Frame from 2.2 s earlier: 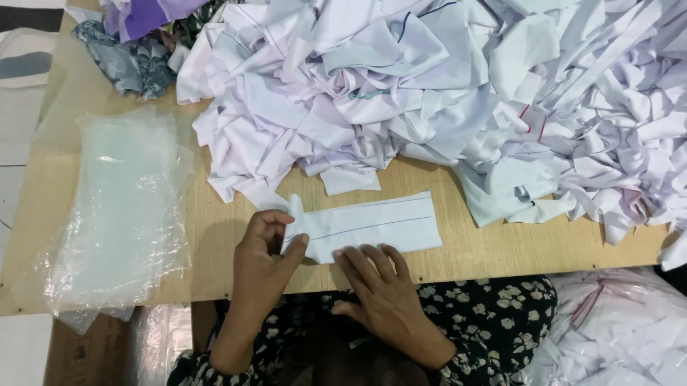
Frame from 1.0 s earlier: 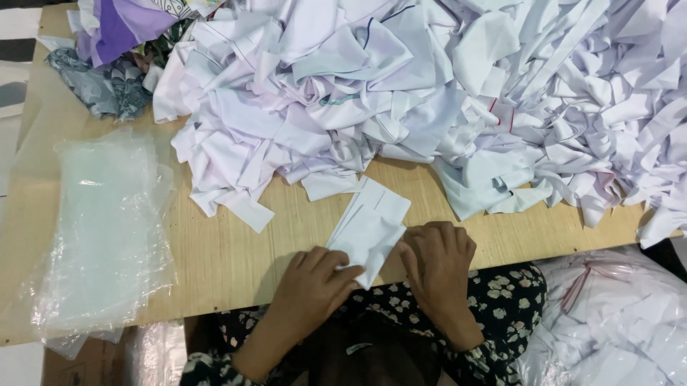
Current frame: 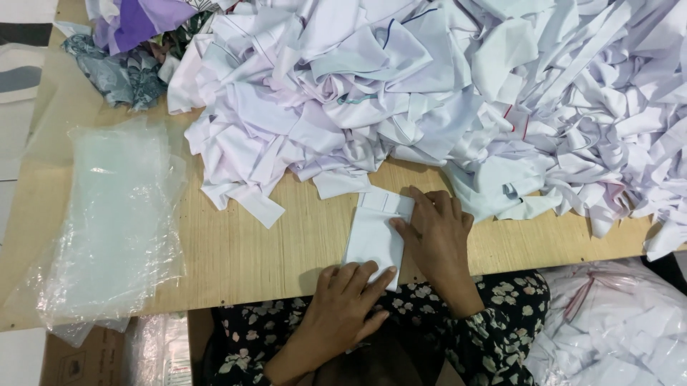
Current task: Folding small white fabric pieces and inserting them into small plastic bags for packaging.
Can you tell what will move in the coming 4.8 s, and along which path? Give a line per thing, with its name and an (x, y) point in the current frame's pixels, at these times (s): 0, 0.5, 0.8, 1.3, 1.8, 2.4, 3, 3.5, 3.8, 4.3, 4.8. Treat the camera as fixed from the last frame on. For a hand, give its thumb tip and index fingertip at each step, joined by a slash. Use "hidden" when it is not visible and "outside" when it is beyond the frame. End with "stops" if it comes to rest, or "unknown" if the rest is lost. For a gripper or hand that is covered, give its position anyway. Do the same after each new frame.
white fabric piece with thin blue line: (377, 238) (381, 239) (378, 241) (379, 237) (379, 238) (379, 239) (375, 251) (375, 253) (376, 252) (379, 237) (383, 235)
left hand: (387, 310)/(392, 269) (377, 263)/(380, 232) (376, 262)/(380, 231) (383, 276)/(387, 246) (387, 280)/(388, 281) (383, 263)/(388, 240) (379, 263)/(375, 240) (373, 292)/(370, 248) (368, 297)/(369, 251) (370, 245)/(370, 236) (372, 227)/(368, 214)
right hand: (394, 219)/(409, 189) (392, 222)/(398, 190) (393, 219)/(392, 210) (399, 214)/(406, 205) (396, 224)/(405, 223) (401, 206)/(408, 203) (392, 237)/(385, 234) (380, 312)/(388, 256) (388, 282)/(391, 265) (396, 251)/(404, 228) (400, 239)/(404, 221)

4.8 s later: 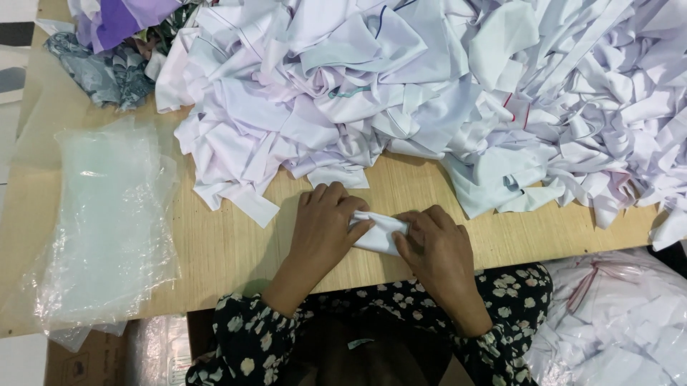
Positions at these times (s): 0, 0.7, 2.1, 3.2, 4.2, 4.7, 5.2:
white fabric piece with thin blue line: (378, 233) (396, 215) (395, 213) (422, 276) (422, 276) (422, 276) (379, 229)
clear plastic bag: hidden hidden hidden hidden (285, 205) (292, 230) (260, 236)
left hand: (367, 223)/(363, 210) (402, 259)/(396, 216) (400, 261)/(392, 209) (230, 215)/(202, 179) (283, 244)/(257, 214) (186, 257)/(191, 225) (326, 307)/(321, 256)
right hand: (396, 235)/(400, 217) (419, 204)/(419, 189) (394, 247)/(410, 204) (388, 243)/(395, 207) (340, 229)/(335, 227) (367, 237)/(366, 235) (420, 219)/(423, 189)

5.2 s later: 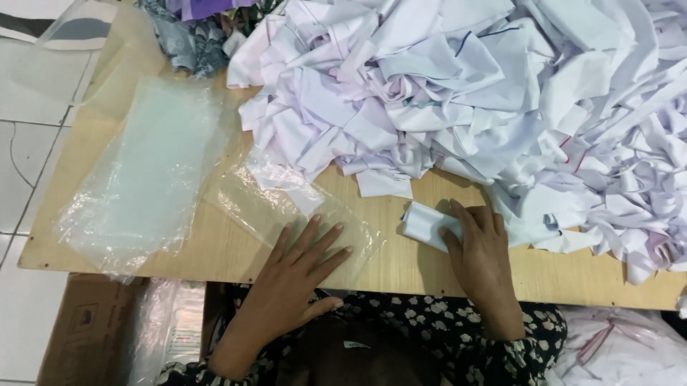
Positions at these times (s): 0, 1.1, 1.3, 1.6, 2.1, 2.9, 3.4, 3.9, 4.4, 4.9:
white fabric piece with thin blue line: (433, 226) (446, 240) (439, 239) (439, 242) (451, 242) (484, 250) (429, 248) (431, 251) (469, 237) (430, 276)
clear plastic bag: (295, 218) (342, 218) (342, 218) (342, 218) (342, 218) (349, 224) (363, 254) (371, 274) (454, 258) (435, 259)
left hand: (345, 300)/(350, 248) (403, 240)/(413, 231) (399, 237)/(406, 226) (401, 237)/(410, 230) (405, 243)/(410, 228) (409, 246)/(407, 245) (444, 284)/(446, 266) (409, 275)/(407, 257) (454, 236)/(436, 221) (437, 238)/(424, 225)
right hand: (447, 230)/(454, 202) (430, 250)/(427, 236) (406, 258)/(415, 242) (421, 257)/(419, 255) (434, 259)/(437, 246) (474, 274)/(477, 253) (430, 268)/(428, 260) (429, 267)/(424, 254) (481, 253)/(489, 226) (458, 241)/(459, 228)

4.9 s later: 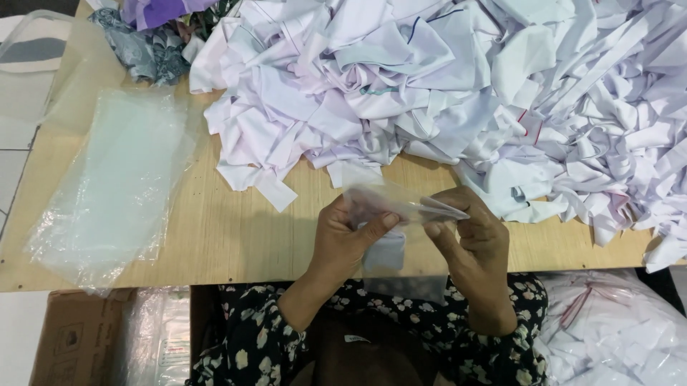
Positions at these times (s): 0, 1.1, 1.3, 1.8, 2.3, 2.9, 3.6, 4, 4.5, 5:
white fabric piece with thin blue line: (384, 247) (324, 208) (309, 208) (266, 181) stops
clear plastic bag: (401, 238) (361, 222) (364, 216) (316, 206) (305, 200) stops
white fabric piece with black stripe: (495, 190) (495, 190) (495, 190) (495, 190) (495, 190) (500, 181) (486, 239) (437, 238) (396, 238) (387, 231)
left hand: (405, 219)/(393, 208) (323, 218)/(332, 170) (369, 250)/(361, 208) (321, 254)/(316, 195) (342, 257)/(335, 199) (396, 276)/(397, 218) (434, 264)/(422, 196) (419, 231)/(427, 212) (363, 214)/(368, 212) (340, 210)/(336, 198)
right hand: (424, 219)/(424, 208) (419, 242)/(448, 199) (424, 226)/(452, 190) (361, 259)/(371, 205) (389, 239)/(403, 197) (482, 205)/(484, 197) (507, 213)/(493, 208) (468, 214)/(451, 217) (441, 232)/(434, 209) (417, 255)/(435, 225)

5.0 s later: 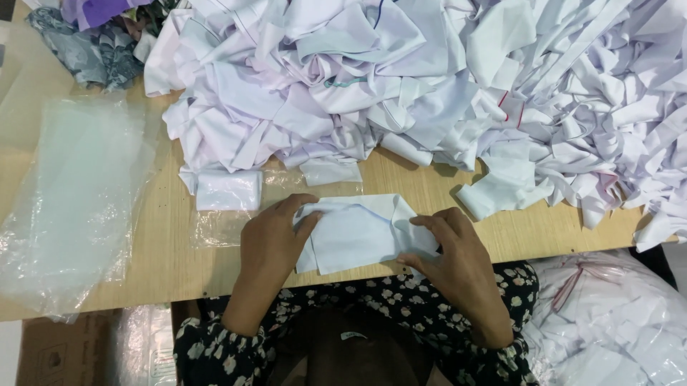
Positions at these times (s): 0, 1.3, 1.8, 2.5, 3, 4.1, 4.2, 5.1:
white fabric piece with black stripe: (363, 234) (377, 225) (381, 226) (386, 231) (391, 230) (360, 231) (353, 232) (360, 230)
left hand: (315, 214)/(310, 200) (309, 206)/(309, 184) (317, 202)/(316, 184) (307, 212)/(322, 212) (329, 219)/(323, 217) (337, 239)/(355, 205) (331, 240)/(333, 191) (321, 218)/(322, 187)
right hand: (399, 255)/(416, 222) (467, 212)/(465, 201) (486, 210)/(478, 200) (487, 218)/(484, 210) (496, 214)/(496, 209) (385, 214)/(382, 206) (359, 218)/(355, 208) (396, 217)/(397, 201)

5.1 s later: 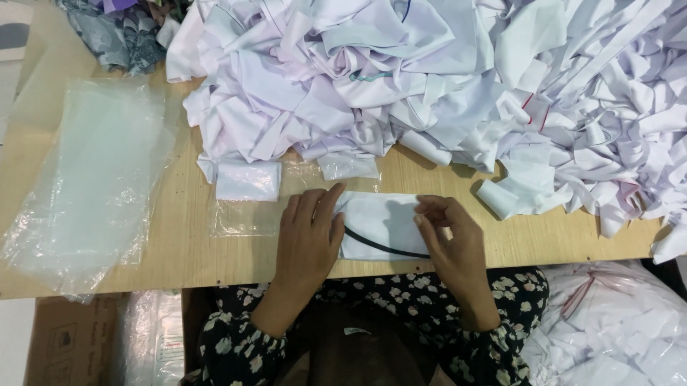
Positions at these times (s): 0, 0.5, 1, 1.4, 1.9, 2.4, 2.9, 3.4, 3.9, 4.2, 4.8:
white fabric piece with black stripe: (380, 226) (379, 226) (379, 225) (379, 227) (381, 231) (374, 245) (367, 237) (367, 241) (371, 248) (373, 236) (371, 233)
left hand: (341, 212)/(344, 181) (390, 277)/(380, 222) (390, 278)/(381, 222) (389, 280)/(382, 223) (391, 283)/(384, 230) (369, 287)/(380, 275) (365, 279)/(353, 250) (366, 276)/(366, 270) (361, 284)/(353, 276) (357, 246)/(351, 236) (351, 229)/(342, 218)
right hand: (416, 215)/(418, 198) (421, 215)/(432, 211) (415, 223)/(435, 191) (439, 232)/(423, 210) (418, 253)/(415, 248) (392, 292)/(387, 286) (374, 264)/(369, 255) (373, 269)/(378, 237) (388, 272)/(386, 262) (382, 243)/(386, 230) (384, 234)/(386, 215)

